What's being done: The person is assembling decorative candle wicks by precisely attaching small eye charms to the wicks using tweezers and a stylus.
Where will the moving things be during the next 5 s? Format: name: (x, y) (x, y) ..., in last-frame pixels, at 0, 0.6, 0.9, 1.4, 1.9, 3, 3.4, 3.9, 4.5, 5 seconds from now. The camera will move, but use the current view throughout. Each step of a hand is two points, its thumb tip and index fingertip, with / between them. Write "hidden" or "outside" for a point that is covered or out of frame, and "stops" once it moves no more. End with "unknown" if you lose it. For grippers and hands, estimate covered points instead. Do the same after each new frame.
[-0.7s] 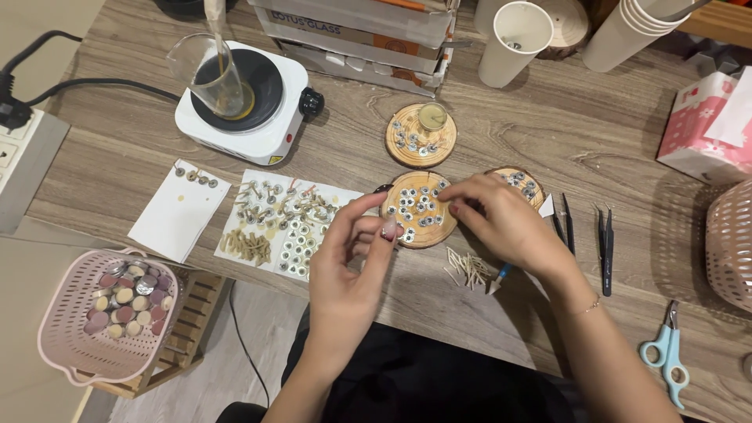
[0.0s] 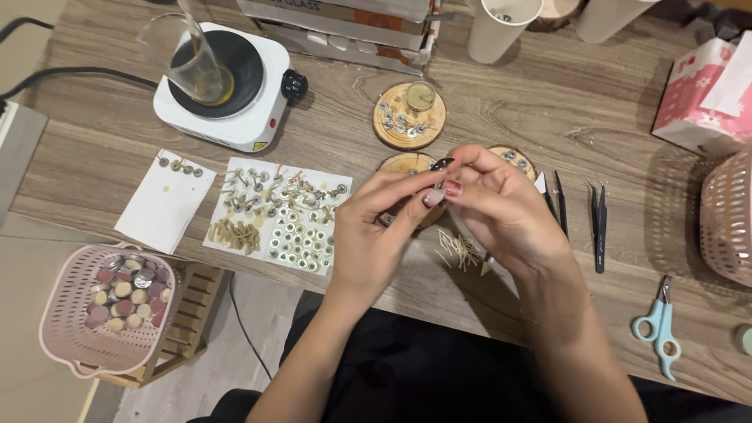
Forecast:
black curved-tip tweezers: (599, 229) (599, 229) (599, 229) (599, 229) (599, 229) (599, 229) (599, 229) (597, 217) (534, 258) (494, 219)
small round metal wick tab: (442, 186) (430, 190) (434, 185) (455, 183) (446, 209) (441, 212) (393, 199) (401, 191) (457, 209) (443, 203)
left hand: (436, 201)/(439, 171) (425, 200)/(430, 182) (421, 194)/(421, 181) (405, 187)/(416, 178) (437, 229)/(441, 197) (430, 219)/(441, 199) (383, 206)/(394, 189) (389, 202)/(401, 195) (438, 217)/(455, 207) (413, 211)/(440, 209)
right hand: (454, 186)/(451, 163) (442, 193)/(440, 177) (444, 189)/(447, 169) (467, 184)/(463, 163) (466, 212)/(468, 187) (462, 211)/(463, 191) (491, 208)/(498, 188) (586, 219)/(607, 214) (513, 269)/(528, 234) (511, 225)/(509, 215)

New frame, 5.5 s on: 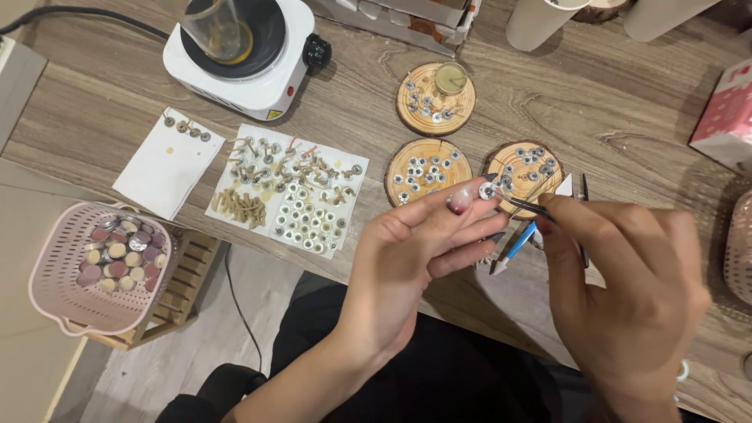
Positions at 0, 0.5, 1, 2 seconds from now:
black curved-tip tweezers: (538, 210) (536, 213) (536, 223) (541, 237)
short cream candle wick: (496, 194) (493, 197) (493, 214) (506, 214)
left hand: (457, 198)/(485, 187) (457, 195)/(481, 186) (466, 203)/(485, 189) (473, 205)/(489, 194)
right hand: (553, 215)/(560, 210) (536, 217)/(548, 207) (525, 233)/(540, 210) (534, 242)/(547, 228)

